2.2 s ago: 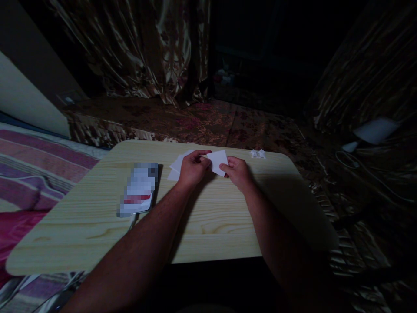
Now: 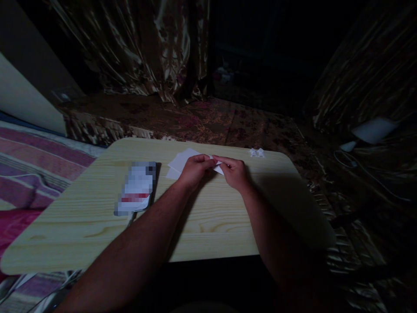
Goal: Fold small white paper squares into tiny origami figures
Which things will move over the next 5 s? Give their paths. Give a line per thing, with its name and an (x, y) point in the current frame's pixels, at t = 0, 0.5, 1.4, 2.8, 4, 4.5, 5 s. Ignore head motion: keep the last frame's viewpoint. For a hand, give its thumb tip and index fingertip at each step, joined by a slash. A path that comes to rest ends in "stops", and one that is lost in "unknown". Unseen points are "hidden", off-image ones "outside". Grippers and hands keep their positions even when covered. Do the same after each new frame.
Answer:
left hand: (216, 161)/(212, 165) (214, 162)/(211, 163) (216, 171)/(216, 170) (220, 166)/(218, 162) (218, 166)/(217, 163) (215, 162)/(213, 159) (215, 163)/(213, 158)
right hand: (222, 164)/(214, 158) (221, 161)/(217, 160) stops

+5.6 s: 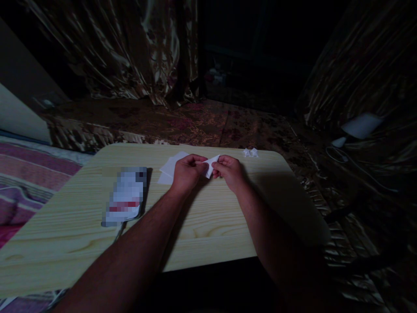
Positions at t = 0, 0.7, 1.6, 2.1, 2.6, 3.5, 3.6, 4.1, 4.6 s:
right hand: (212, 164)/(214, 164) (212, 164)/(214, 163) (215, 160)/(218, 163) (222, 156)/(222, 158) (214, 162)/(215, 162) (214, 162)/(216, 161) (214, 162)/(216, 162) (212, 163)/(214, 164) (219, 160)/(220, 161)

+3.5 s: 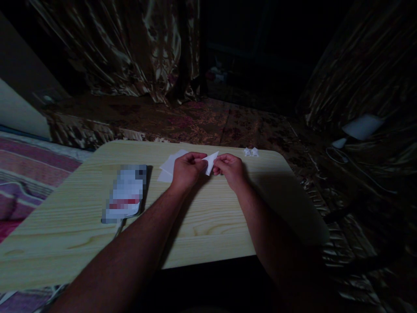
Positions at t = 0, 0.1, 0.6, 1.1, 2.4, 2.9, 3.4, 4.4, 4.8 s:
right hand: (214, 161)/(216, 160) (214, 161)/(216, 160) (213, 162)/(215, 163) (219, 159)/(221, 160) (207, 167)/(211, 170) (204, 171)/(207, 172) (206, 165)/(207, 168) (204, 166)/(207, 173) (204, 167)/(210, 174)

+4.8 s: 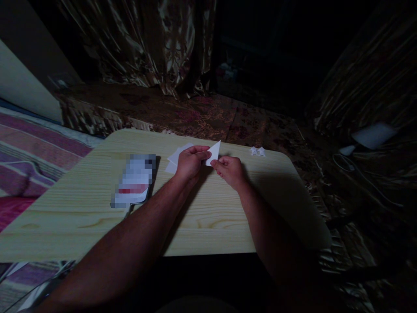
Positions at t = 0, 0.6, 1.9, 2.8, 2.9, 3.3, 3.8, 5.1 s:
small white paper square: (214, 152) (219, 150) (210, 160) (212, 162) (213, 163) (219, 158) stops
left hand: (212, 154)/(209, 149) (217, 154)/(213, 150) (215, 157)/(213, 158) (217, 158)/(212, 159) (217, 158)/(213, 158) (219, 162)/(218, 155) (214, 159)/(217, 156) (218, 158)/(217, 154)
right hand: (212, 162)/(217, 170) (217, 159)/(218, 165) (214, 165)/(216, 171) (216, 164)/(217, 167) (217, 162)/(218, 166) (221, 158)/(222, 160) (222, 160)/(218, 156) (220, 158)/(221, 160)

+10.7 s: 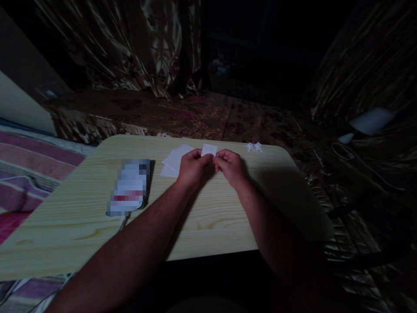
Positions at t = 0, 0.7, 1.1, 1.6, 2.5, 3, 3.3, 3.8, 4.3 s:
small white paper square: (209, 151) (211, 154) (211, 155) (212, 158) (216, 162) (213, 160) (213, 165) (209, 161) (208, 163)
left hand: (213, 157)/(211, 157) (216, 160)/(215, 161) (215, 162)/(214, 163) (217, 167)/(216, 165) (218, 170)/(217, 170) (216, 163)/(214, 162) (212, 159)/(210, 160) (207, 155)/(205, 156) (211, 158)/(210, 156)

